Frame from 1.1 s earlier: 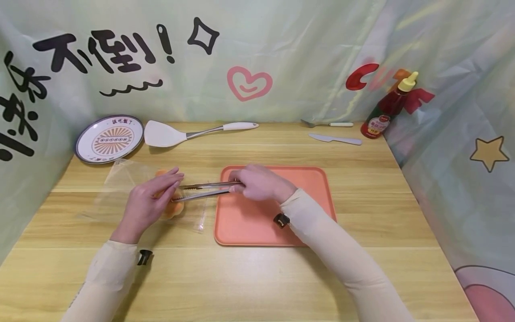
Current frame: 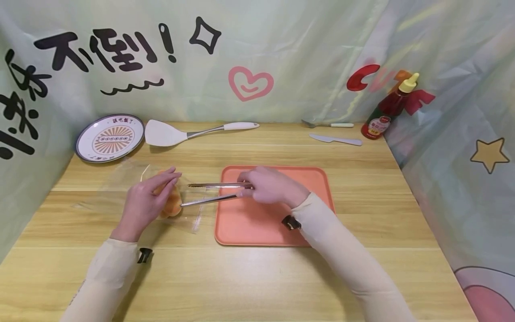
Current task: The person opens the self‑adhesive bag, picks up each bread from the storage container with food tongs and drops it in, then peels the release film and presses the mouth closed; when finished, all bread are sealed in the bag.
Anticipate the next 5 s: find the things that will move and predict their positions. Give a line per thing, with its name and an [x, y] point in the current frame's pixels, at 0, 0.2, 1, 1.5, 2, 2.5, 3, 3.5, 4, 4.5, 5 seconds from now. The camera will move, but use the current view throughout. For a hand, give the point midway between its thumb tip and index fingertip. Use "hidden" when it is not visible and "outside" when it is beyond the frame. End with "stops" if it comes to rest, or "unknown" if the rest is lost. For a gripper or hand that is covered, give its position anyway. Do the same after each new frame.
metal food tongs: [220, 191] [232, 187] [283, 174] [331, 168] [363, 177] [375, 188] [380, 196] [382, 205] stops
right hand: [242, 192] [251, 188] [300, 182] [344, 179] [375, 187] [388, 195] [393, 202] [392, 210] [393, 211] [404, 196] [350, 176]

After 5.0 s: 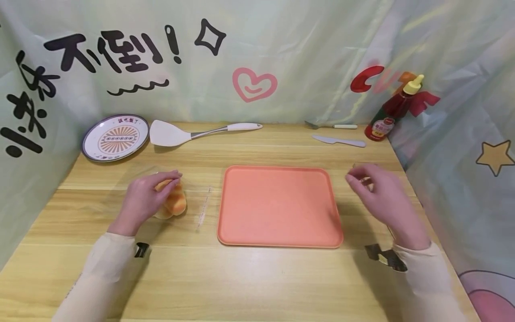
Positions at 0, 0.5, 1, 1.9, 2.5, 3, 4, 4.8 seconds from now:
clear self-adhesive plastic bag: [154, 198] [155, 196] [156, 195] [157, 196] [159, 195] [162, 196] [179, 199] [187, 192]
long striped bread roll: [175, 198] [175, 198] [175, 198] [175, 198] [175, 198] [178, 195] [181, 181] [184, 172]
lobed golden bread bun: hidden hidden hidden hidden hidden hidden [186, 199] [200, 185]
left hand: [181, 180] [181, 178] [183, 178] [181, 179] [182, 179] [178, 176] [159, 164] [156, 160]
right hand: [353, 177] [272, 198] [209, 235] [180, 226] [178, 227] [179, 220] [204, 185] [215, 155]

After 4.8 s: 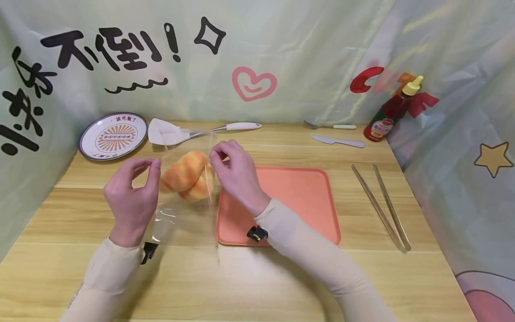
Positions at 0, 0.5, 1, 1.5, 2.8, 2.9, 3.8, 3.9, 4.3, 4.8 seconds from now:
clear self-adhesive plastic bag: [187, 192] [195, 170] [223, 157] [238, 153] [264, 143] [265, 144] [272, 149] stops
long striped bread roll: [183, 172] [190, 167] [219, 169] [232, 165] [255, 163] [259, 169] [265, 175] stops
lobed golden bread bun: [200, 185] [214, 170] [241, 166] [257, 164] hidden hidden hidden hidden hidden hidden
left hand: [156, 160] [165, 157] [180, 157] [199, 154] [219, 133] [222, 132] [230, 136] [228, 136] [227, 131] [233, 130]
right hand: [215, 155] [223, 129] [244, 122] [265, 117] [321, 124] [323, 126] [335, 131] [332, 132] [339, 131] [341, 134]

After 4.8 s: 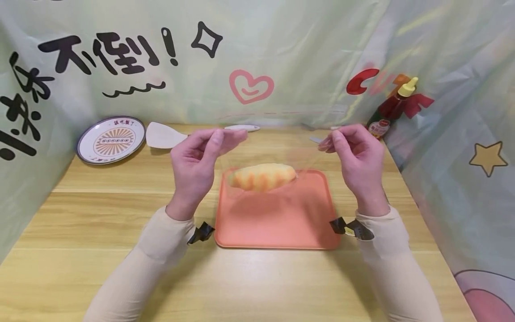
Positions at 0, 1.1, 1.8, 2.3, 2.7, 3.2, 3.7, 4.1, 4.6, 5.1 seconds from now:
clear self-adhesive plastic bag: [268, 153] [255, 168] [252, 170] [251, 171] [252, 171] [252, 171] [257, 163] [258, 161] [258, 162] [253, 162]
long striped bread roll: [263, 177] [254, 191] [252, 195] [250, 196] [250, 196] [250, 197] [250, 192] [246, 187] [245, 188] [240, 187]
thin clear release film strip: hidden hidden hidden hidden hidden [257, 122] [271, 115] [284, 108] [313, 103] [334, 102]
left hand: [230, 132] [251, 129] [252, 132] [250, 133] [251, 133] [252, 131] [246, 130] [236, 131] [229, 130] [218, 129]
right hand: [337, 135] [266, 125] [254, 124] [254, 124] [259, 122] [265, 119] [286, 101] [312, 91] [347, 87] [375, 86]

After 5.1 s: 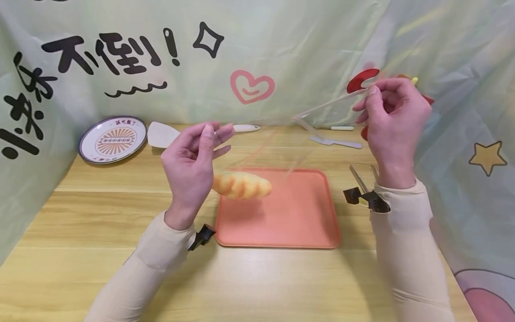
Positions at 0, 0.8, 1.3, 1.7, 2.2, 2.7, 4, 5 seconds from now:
clear self-adhesive plastic bag: [253, 160] [249, 159] [245, 159] [242, 160] [234, 159] stops
long striped bread roll: [241, 185] [237, 184] [234, 184] [232, 184] [225, 183] stops
thin clear release film strip: [334, 101] [354, 104] [358, 107] [387, 109] [388, 123] [378, 157] [352, 192] hidden
left hand: [220, 127] [208, 128] [203, 128] [201, 128] [197, 125] stops
right hand: [375, 85] [413, 81] [421, 85] [429, 88] [405, 109] [387, 135] [359, 184] [350, 181]

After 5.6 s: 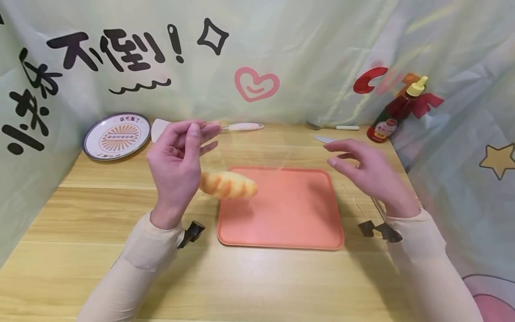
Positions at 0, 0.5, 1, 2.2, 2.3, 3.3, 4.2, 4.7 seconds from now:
clear self-adhesive plastic bag: [239, 160] [245, 161] [253, 165] [272, 168] [272, 171] [275, 178] stops
long striped bread roll: [228, 185] [233, 186] [245, 189] [270, 188] [270, 194] [275, 200] [273, 192] [274, 194]
left hand: [206, 125] [213, 128] [213, 130] [227, 140] [227, 141] [225, 148] [222, 148] [232, 141]
right hand: [332, 154] [297, 160] [310, 149] [333, 140] [334, 142] [340, 148] [346, 152] [341, 144]

